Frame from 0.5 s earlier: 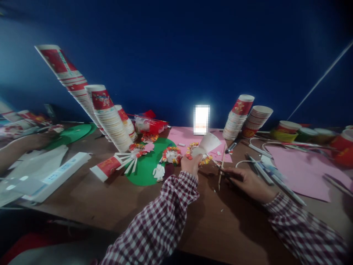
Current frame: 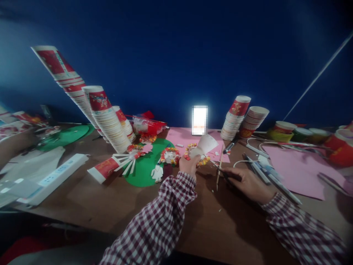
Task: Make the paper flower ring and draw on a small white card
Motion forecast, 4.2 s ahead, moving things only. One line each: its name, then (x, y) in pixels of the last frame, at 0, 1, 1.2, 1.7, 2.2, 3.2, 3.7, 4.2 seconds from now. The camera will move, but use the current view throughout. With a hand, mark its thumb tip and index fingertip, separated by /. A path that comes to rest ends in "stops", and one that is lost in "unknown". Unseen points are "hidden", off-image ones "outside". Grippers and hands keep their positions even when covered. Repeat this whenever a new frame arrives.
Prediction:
red and yellow paper flower ring: (197, 155) (199, 156) (200, 157) (200, 157) (200, 156) (203, 157) stops
small white card with red back: (207, 144) (205, 145) (209, 145) (211, 145) (212, 145) (216, 146) (218, 148) (218, 149)
left hand: (203, 154)/(197, 153) (203, 156)/(199, 155) (204, 157)/(200, 155) (206, 157)/(201, 155) (205, 157)/(200, 154) (211, 159)/(205, 155) stops

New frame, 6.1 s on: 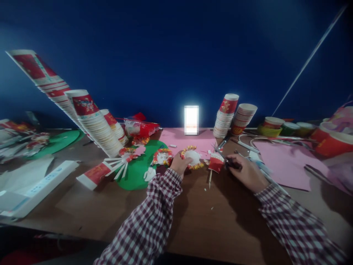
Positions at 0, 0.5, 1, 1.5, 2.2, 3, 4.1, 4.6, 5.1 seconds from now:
black-handled scissors: (228, 161) (233, 159) (234, 158) (232, 158) (235, 159) (230, 168) (233, 180) (229, 171) (234, 179)
red and yellow paper flower ring: (192, 158) (199, 163) (193, 158) stops
small white card with red back: (216, 163) (216, 163) (216, 163) (217, 164) (205, 154) (188, 185) (198, 189) stops
left hand: (195, 159)/(192, 153) (197, 164)/(195, 157) (195, 140)/(193, 139) (221, 176)/(218, 166) (205, 160)/(205, 160) (183, 183)/(178, 182) (201, 198)/(204, 186) (200, 195)/(202, 183) (197, 195)/(198, 178)
right hand: (228, 166)/(226, 158) (235, 163)/(235, 154) (235, 161)/(236, 153) (232, 162)/(231, 154) (230, 158)/(226, 152) (233, 171)/(226, 164) (240, 188)/(239, 187) (230, 175)/(232, 174) (200, 189)/(192, 178)

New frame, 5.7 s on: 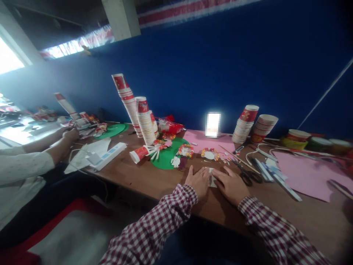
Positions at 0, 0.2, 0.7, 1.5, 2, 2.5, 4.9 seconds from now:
paper doll with flower headdress and maroon dress: (185, 154) (185, 154) (185, 154) (185, 154) (186, 154) (181, 150) (207, 167)
left hand: (209, 180)/(212, 172) (207, 182)/(210, 175) (205, 182)/(210, 175) (183, 152)/(183, 151) (186, 145)/(183, 145) (183, 141)/(181, 140) (208, 152)/(209, 152)
right hand: (216, 180)/(211, 172) (216, 181)/(212, 173) (216, 180)/(212, 172) (215, 181)/(213, 173) (215, 182)/(213, 173) (214, 184)/(213, 175) (213, 193)/(212, 182)

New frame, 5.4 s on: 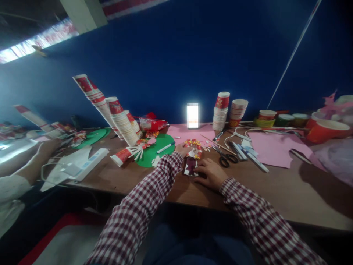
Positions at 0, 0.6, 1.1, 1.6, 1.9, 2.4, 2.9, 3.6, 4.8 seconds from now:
left hand: (188, 142)/(188, 142) (193, 149)/(188, 149) (192, 178)/(195, 176) (192, 181)/(193, 177) (192, 181)/(193, 176) (192, 181)/(193, 176) (192, 181)/(193, 176) (192, 181)/(193, 177) (183, 177)/(190, 172)
right hand: (194, 179)/(193, 171) (194, 179)/(192, 171) (194, 180)/(193, 171) (193, 179)/(192, 172) (195, 172)/(196, 163) (195, 175)/(196, 161) (194, 175)/(196, 160) (194, 175)/(196, 160) (194, 173)/(194, 172)

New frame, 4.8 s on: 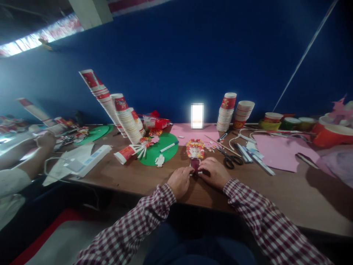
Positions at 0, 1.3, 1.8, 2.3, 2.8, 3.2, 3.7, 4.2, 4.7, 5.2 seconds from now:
left hand: (187, 177)/(194, 172) (188, 176)/(193, 170) (189, 179)/(196, 177) (189, 177)/(193, 172) (190, 177)/(191, 176) stops

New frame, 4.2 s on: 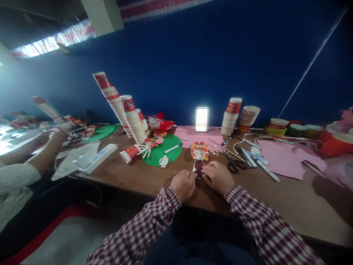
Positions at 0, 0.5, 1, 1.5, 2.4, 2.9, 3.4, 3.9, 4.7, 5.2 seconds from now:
paper doll with flower headdress and maroon dress: (199, 159) (199, 159) (199, 159) (199, 159) (198, 159) (199, 159) (201, 159) (178, 145) (171, 141) (171, 141)
white pen with blue cap: (173, 149) (173, 149) (173, 149) (173, 149) (173, 149) (173, 149) (173, 149) (173, 149) (168, 152) (168, 160)
left hand: (194, 180)/(194, 180) (193, 181)/(195, 179) (193, 181)/(195, 180) (193, 181)/(195, 180) (194, 180)/(195, 179) (185, 172)/(187, 176) (192, 187)/(193, 187) (193, 190)/(191, 189) (195, 190)/(192, 188) (194, 192)/(195, 186)
right hand: (204, 175)/(201, 173) (204, 175)/(201, 173) (203, 175)/(201, 173) (203, 175)/(201, 172) (206, 171)/(203, 167) (205, 149)/(207, 147) (203, 148)/(202, 145) (180, 134)/(180, 134) (165, 157)/(165, 155) (164, 164)/(165, 161)

